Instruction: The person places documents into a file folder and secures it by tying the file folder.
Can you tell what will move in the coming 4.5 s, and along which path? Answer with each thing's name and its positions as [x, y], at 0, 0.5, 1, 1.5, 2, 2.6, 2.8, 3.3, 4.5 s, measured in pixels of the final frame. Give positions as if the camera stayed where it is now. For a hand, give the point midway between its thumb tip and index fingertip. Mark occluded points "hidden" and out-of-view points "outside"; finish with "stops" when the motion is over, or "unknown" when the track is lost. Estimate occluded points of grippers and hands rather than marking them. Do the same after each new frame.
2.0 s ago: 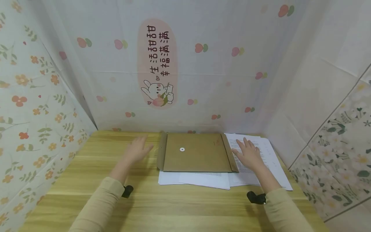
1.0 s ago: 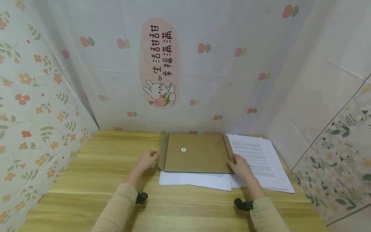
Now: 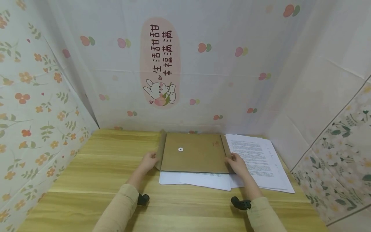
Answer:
brown kraft file envelope: [194, 153] [191, 151] [186, 149] [181, 147] [185, 144] [175, 153] [171, 157] [168, 162] [162, 161]
left hand: [159, 156] [152, 156] [145, 158] [140, 159] [145, 162] [136, 154] [130, 149] [132, 147] [139, 150]
right hand: [232, 156] [231, 157] [229, 153] [227, 150] [207, 154] [198, 159] [197, 159] [195, 157] [187, 150]

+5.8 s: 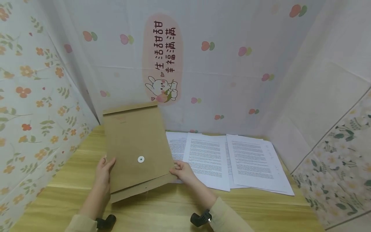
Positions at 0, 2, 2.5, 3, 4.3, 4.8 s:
brown kraft file envelope: [136, 148] [120, 162] stops
right hand: [171, 167] [168, 160] [167, 161] [167, 165] [162, 172] [161, 175]

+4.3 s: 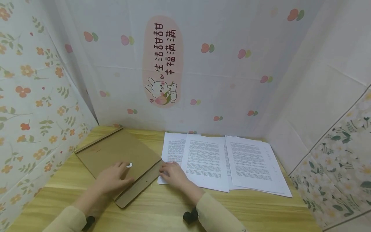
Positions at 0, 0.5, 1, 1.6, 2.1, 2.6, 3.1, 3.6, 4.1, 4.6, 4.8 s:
left hand: [133, 171] [137, 181] [132, 176] [134, 179] [143, 180] [161, 173] [172, 161] [177, 156] [178, 158] [182, 161] [184, 164]
right hand: [161, 173] [160, 176] [160, 177] [161, 177] [168, 176] [193, 165] [215, 162] [221, 164] [226, 162] [228, 160] [229, 161]

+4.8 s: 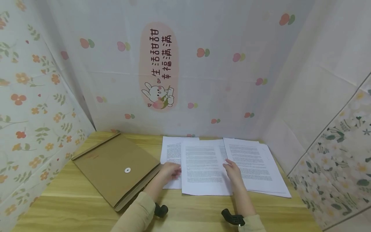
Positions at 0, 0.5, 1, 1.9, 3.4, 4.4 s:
printed white document: [205, 166] [199, 163] [194, 157] [191, 149] [185, 180] [184, 185]
left hand: [182, 168] [184, 170] [179, 164] [177, 158] [137, 184] [138, 181]
right hand: [227, 163] [223, 165] [219, 171] [212, 171] [217, 184] [217, 189]

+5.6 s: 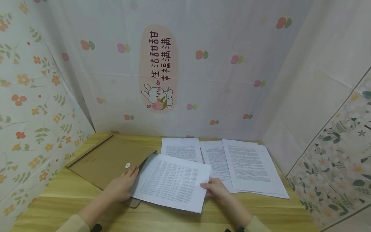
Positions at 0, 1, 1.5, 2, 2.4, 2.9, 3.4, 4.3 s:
printed white document: [170, 182] [156, 180] [150, 177] [146, 176] [144, 174] [142, 173] [140, 174] hidden
left hand: [133, 180] [135, 179] [134, 179] [135, 179] [135, 179] [133, 181] [132, 181] [153, 178]
right hand: [202, 184] [174, 182] [166, 179] [156, 177] [151, 176] [147, 176] [151, 177] [190, 166]

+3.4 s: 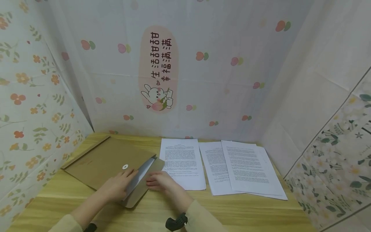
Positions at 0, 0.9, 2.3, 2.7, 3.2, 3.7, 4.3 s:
stack of printed white pages: [182, 163] [182, 163] [181, 163] [182, 166] [183, 167] [184, 158] [182, 147]
left hand: [132, 182] [152, 178] [163, 170] [159, 171] [164, 178] [163, 171] [161, 164]
right hand: [151, 178] [189, 167] [205, 166] [205, 168] [204, 171] [206, 168] [208, 167]

